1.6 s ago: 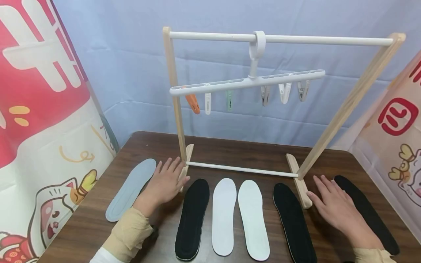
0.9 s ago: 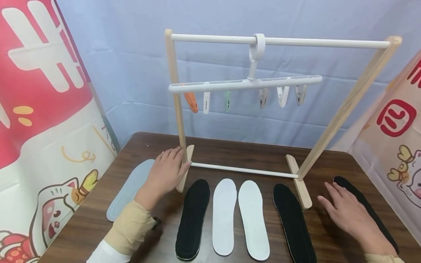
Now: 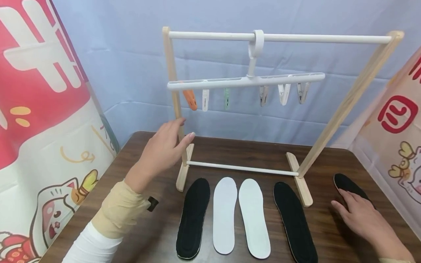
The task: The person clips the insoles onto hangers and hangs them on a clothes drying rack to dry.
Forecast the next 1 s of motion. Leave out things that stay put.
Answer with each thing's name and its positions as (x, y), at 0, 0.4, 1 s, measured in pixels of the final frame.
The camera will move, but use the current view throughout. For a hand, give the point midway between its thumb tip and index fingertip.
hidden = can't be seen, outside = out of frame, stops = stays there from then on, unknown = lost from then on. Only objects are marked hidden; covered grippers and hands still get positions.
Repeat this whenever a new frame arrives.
left hand: (195, 127) (197, 116) (203, 106)
right hand: (340, 194) (345, 197) (351, 200)

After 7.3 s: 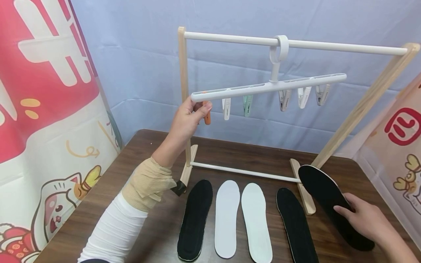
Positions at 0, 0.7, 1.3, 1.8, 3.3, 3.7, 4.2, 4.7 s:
black insole: (334, 206) (320, 200) (311, 196) (302, 192) (277, 185) (268, 183) (261, 180) (255, 178)
right hand: (338, 202) (325, 197) (317, 194) (309, 193) (285, 186) (276, 183) (271, 182) (263, 180)

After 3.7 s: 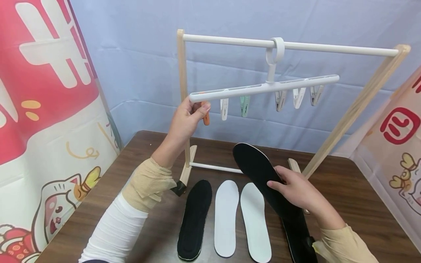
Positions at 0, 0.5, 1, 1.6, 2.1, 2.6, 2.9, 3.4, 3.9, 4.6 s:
black insole: (266, 181) (259, 179) (253, 177) (245, 172) (239, 171) (233, 171) (230, 171) (228, 170) (225, 169) (218, 168)
right hand: (274, 182) (269, 180) (261, 179) (254, 175) (249, 174) (242, 173) (238, 173) (236, 171) (234, 170) (225, 169)

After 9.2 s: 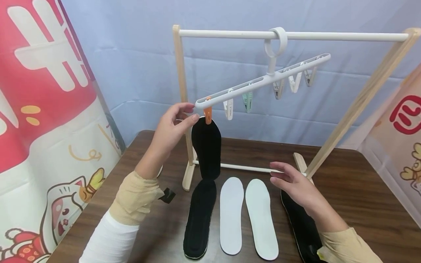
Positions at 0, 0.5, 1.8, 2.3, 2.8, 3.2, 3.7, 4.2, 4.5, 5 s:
left hand: (201, 112) (197, 118) (212, 132) (220, 130) (224, 128) (226, 126) (228, 125) (230, 124) stops
right hand: (275, 170) (286, 175) (304, 197) (307, 203) (309, 209) (311, 213) (311, 216) (311, 222) (310, 225) (310, 227)

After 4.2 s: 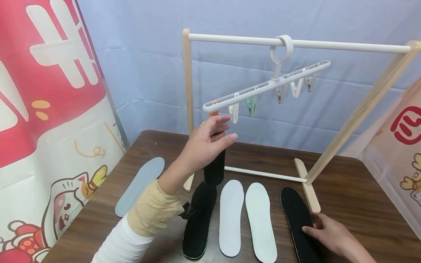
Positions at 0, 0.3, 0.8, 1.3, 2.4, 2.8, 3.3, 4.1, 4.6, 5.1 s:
left hand: (238, 127) (239, 127) (239, 124) (239, 122) (238, 114) (239, 110) (240, 109) (241, 103) stops

